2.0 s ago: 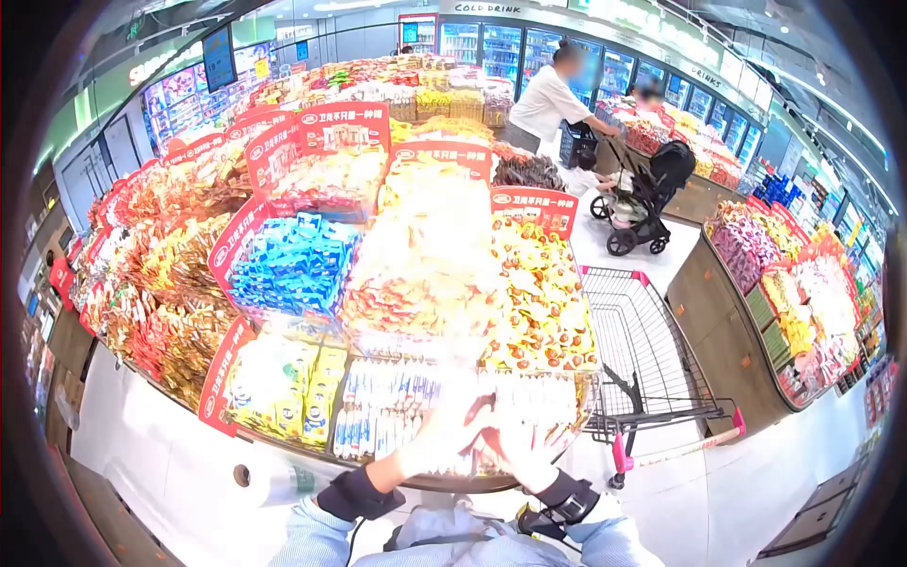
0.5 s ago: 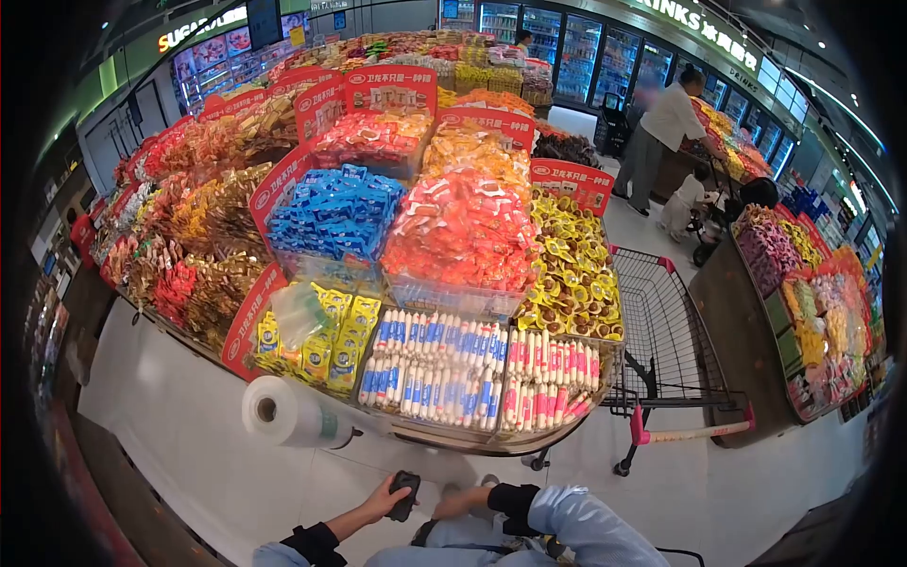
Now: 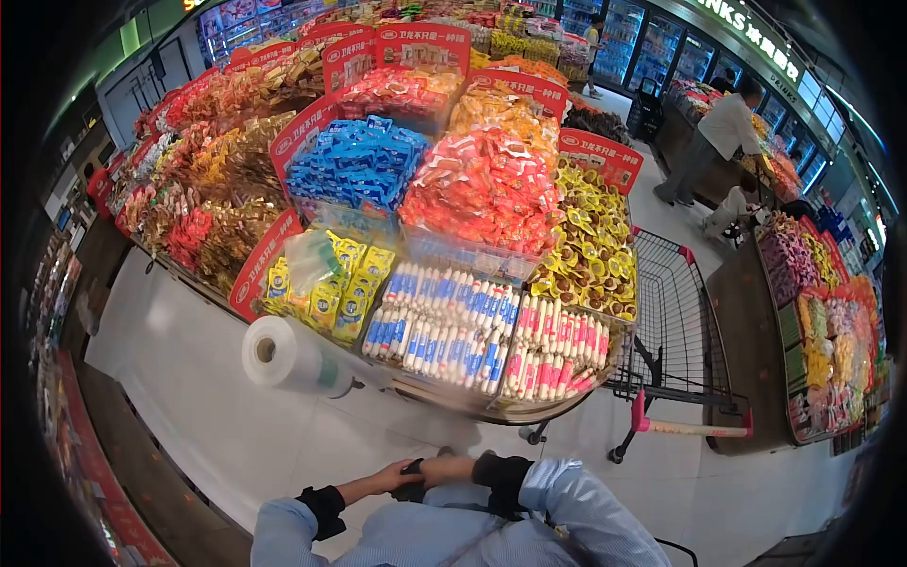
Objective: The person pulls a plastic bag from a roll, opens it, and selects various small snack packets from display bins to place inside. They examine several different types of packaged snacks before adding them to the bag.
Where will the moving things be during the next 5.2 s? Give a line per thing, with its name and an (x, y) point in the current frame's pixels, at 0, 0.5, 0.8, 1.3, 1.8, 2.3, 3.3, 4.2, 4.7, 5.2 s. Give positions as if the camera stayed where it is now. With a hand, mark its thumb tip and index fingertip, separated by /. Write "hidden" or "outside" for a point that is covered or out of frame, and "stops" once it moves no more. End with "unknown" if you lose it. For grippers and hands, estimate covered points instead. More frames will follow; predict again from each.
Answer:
small black device: (411, 481) (411, 490) (397, 475) (419, 496) (427, 500) (433, 503) hidden hidden hidden hidden
left hand: (421, 477)/(424, 468) (410, 493)/(412, 486) (402, 471)/(408, 462) (430, 504)/(434, 486) (450, 488)/(436, 475) (439, 513)/(445, 495) (455, 488)/(449, 479) (336, 438)/(335, 430) (261, 346)/(262, 324) (269, 343)/(277, 331)
right hand: (424, 492)/(428, 486) (444, 484)/(441, 481) (426, 490)/(412, 480) (447, 479)/(449, 474) (444, 484)/(444, 480) (453, 489)/(457, 485) (460, 464)/(458, 463) (386, 391)/(384, 389) (301, 338)/(286, 313) (295, 326)/(280, 312)

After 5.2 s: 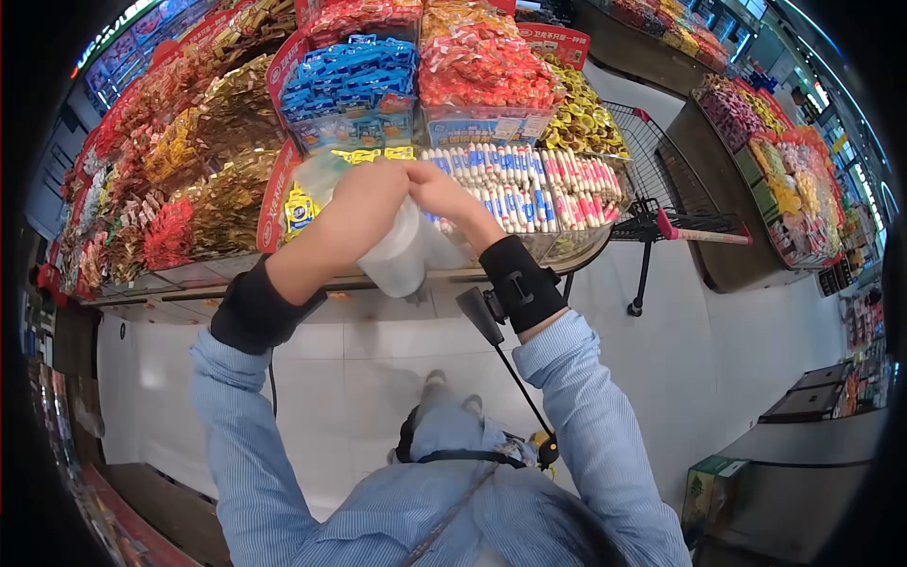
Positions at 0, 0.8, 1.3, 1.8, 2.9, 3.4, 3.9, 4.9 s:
clear plastic bag with green logo: hidden hidden (436, 259) (455, 254) (436, 266) (452, 278) (442, 275) (477, 293)
left hand: (381, 203)/(389, 186) (377, 211)/(389, 180) (384, 216)/(413, 195) (389, 214)/(419, 190) (420, 195)/(422, 195) (431, 206)/(433, 206) (429, 203)/(426, 201) (425, 204)/(426, 200)
right hand: (396, 185)/(374, 177) (400, 178)/(400, 187) (439, 192)/(440, 202) (489, 214)/(490, 224) (466, 211)/(471, 222) (499, 234)/(508, 247) (459, 216)/(466, 229) (533, 267)/(529, 277)

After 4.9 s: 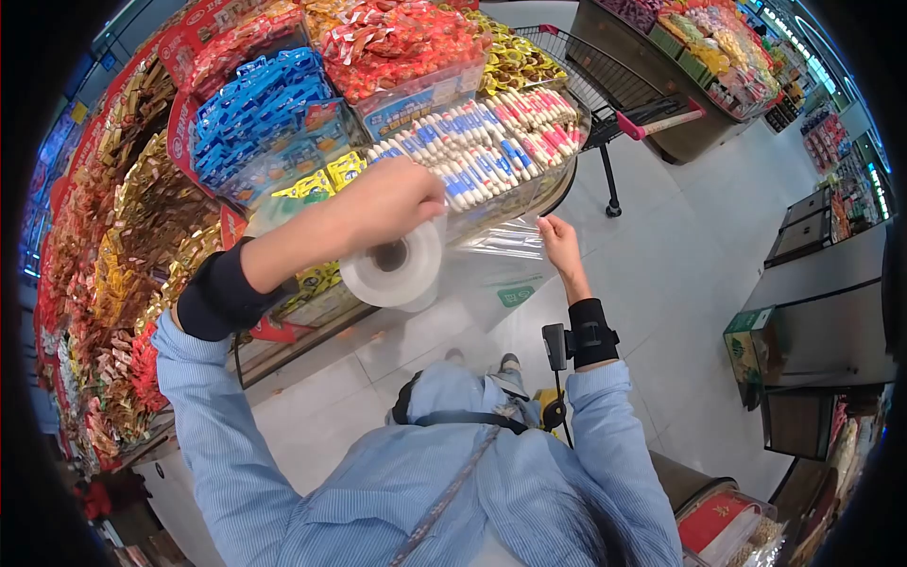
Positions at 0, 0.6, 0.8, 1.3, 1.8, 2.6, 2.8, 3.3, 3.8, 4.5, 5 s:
clear plastic bag with green logo: (496, 269) (547, 262) (559, 245) (559, 223) (687, 252) (738, 148) (750, 128) (739, 79) (700, 55) (627, 9) outside
left hand: (438, 210)/(434, 205) (442, 210)/(438, 206) (443, 210)/(439, 206) (546, 312)/(555, 257) (708, 256)/(707, 212) (746, 131)/(744, 133) (759, 105)/(758, 106) (738, 61)/(737, 64) (692, 40)/(692, 45) (617, 0)/(619, 6) outside
right hand: (541, 220)/(540, 231) (610, 224)/(605, 237) (611, 212)/(605, 227) (619, 184)/(610, 202) (701, 219)/(692, 229) (734, 156)/(731, 148) (742, 140)/(740, 139) (746, 96)/(745, 94) (709, 62)/(708, 64) (634, 4)/(632, 6) outside

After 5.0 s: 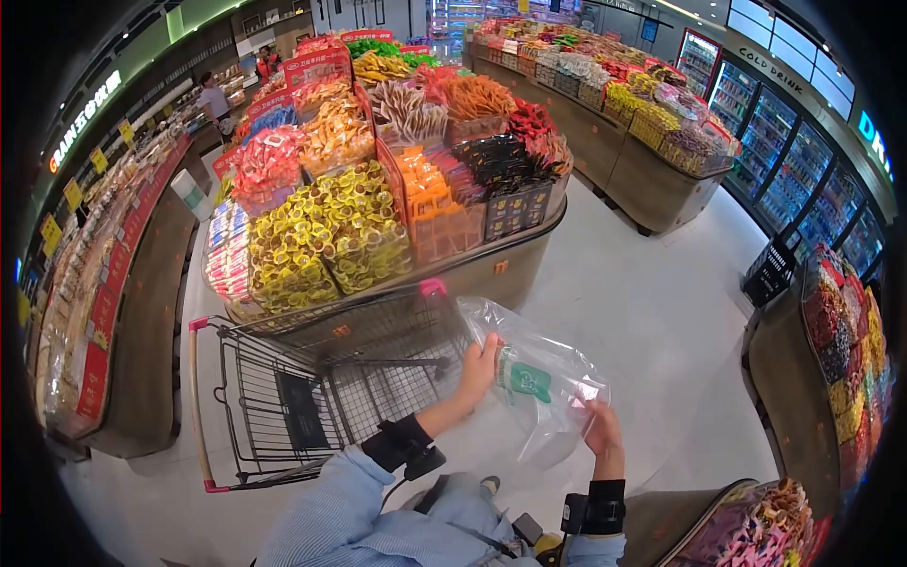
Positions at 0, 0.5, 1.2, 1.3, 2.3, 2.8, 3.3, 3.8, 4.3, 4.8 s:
clear plastic bag with green logo: (531, 380) (556, 304) (574, 176) (574, 166) (551, 112) (519, 114) (512, 112) (520, 128) (519, 123) (524, 137)
left hand: (493, 336)/(501, 349) (512, 270)/(517, 280) (523, 163)/(513, 158) (536, 157)/(523, 148) (539, 106)/(532, 92) (547, 125)/(540, 119) (502, 118)/(508, 118) (510, 139)/(505, 137) (514, 123)/(512, 122) (499, 142)/(498, 136)
right hand: (598, 397)/(582, 391) (620, 291)/(616, 297) (622, 180)/(619, 183) (617, 172)/(615, 176) (575, 128)/(574, 128) (543, 129)/(539, 127) (534, 119)/(536, 122) (536, 114)/(538, 116) (535, 126)/(531, 129) (543, 125)/(538, 127)

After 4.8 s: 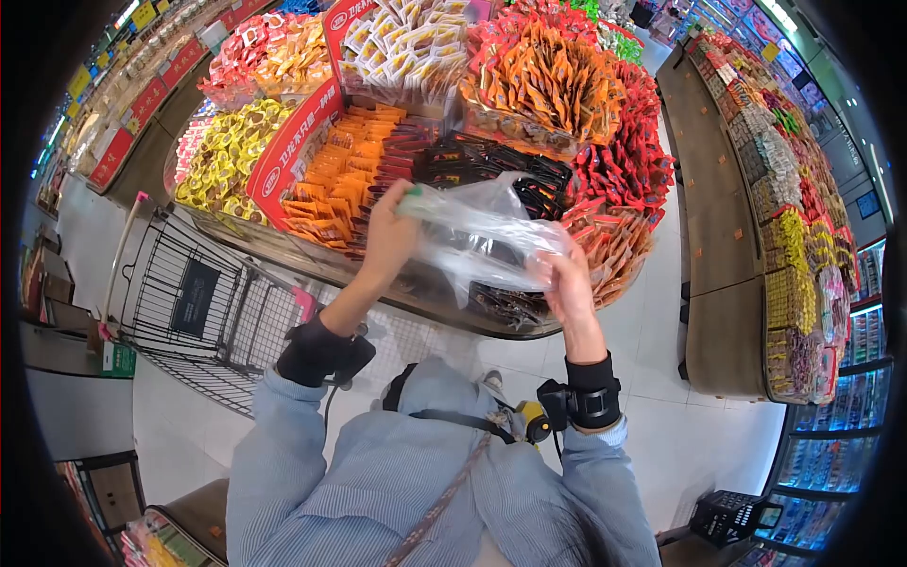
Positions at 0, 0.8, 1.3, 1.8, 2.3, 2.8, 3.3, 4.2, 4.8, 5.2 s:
clear plastic bag with green logo: (479, 238) (505, 246) (515, 230) (538, 112) (503, 201) (517, 192) (507, 229) (537, 271) (676, 303) (724, 315)
left hand: (420, 213)/(431, 198) (463, 247)/(470, 224) (450, 207)/(450, 195) (455, 102)/(446, 77) (466, 170)/(462, 160) (476, 178)/(468, 174) (466, 225)/(461, 209) (503, 232)/(509, 247) (667, 266)/(672, 275) (723, 278)/(721, 287)
right hand: (548, 242)/(539, 235) (547, 242)/(576, 199) (572, 223)/(565, 208) (623, 140)/(656, 135) (547, 194)/(564, 184) (569, 185)/(573, 184) (544, 229)/(569, 225) (593, 251)/(580, 259) (706, 286)/(690, 298) (744, 307)/(734, 317)

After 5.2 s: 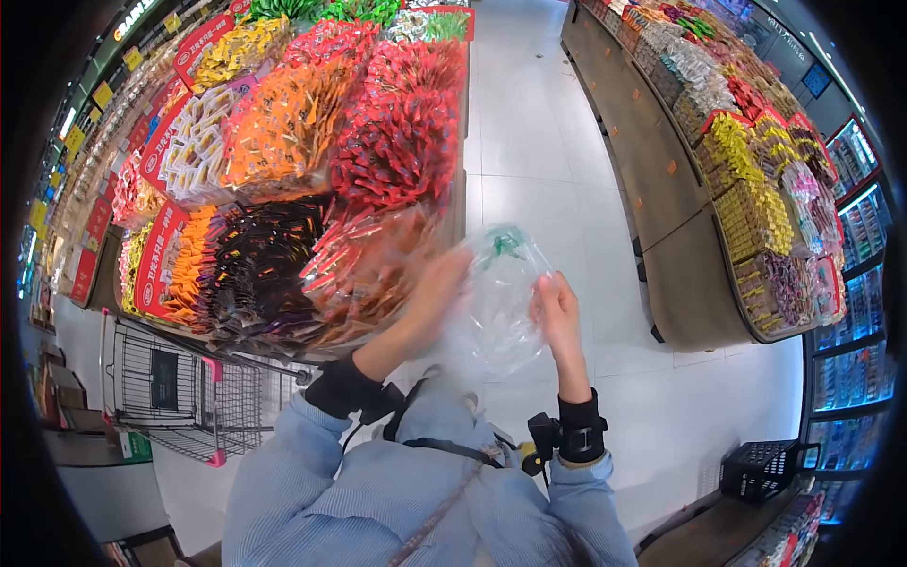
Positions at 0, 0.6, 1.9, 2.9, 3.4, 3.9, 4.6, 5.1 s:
clear plastic bag with green logo: (496, 301) (591, 125) (533, 23) (455, 14) (444, 12) (439, 5) stops
left hand: (464, 252)/(472, 264) (571, 77)/(578, 89) (519, 10)/(521, 16) (437, 13)/(438, 17) (431, 12)/(439, 16) (426, 1)/(424, 10) stops
right hand: (545, 276)/(538, 294) (613, 133)/(609, 137) (544, 18)/(542, 23) (460, 8)/(461, 11) (442, 7)/(446, 9) outside outside outside

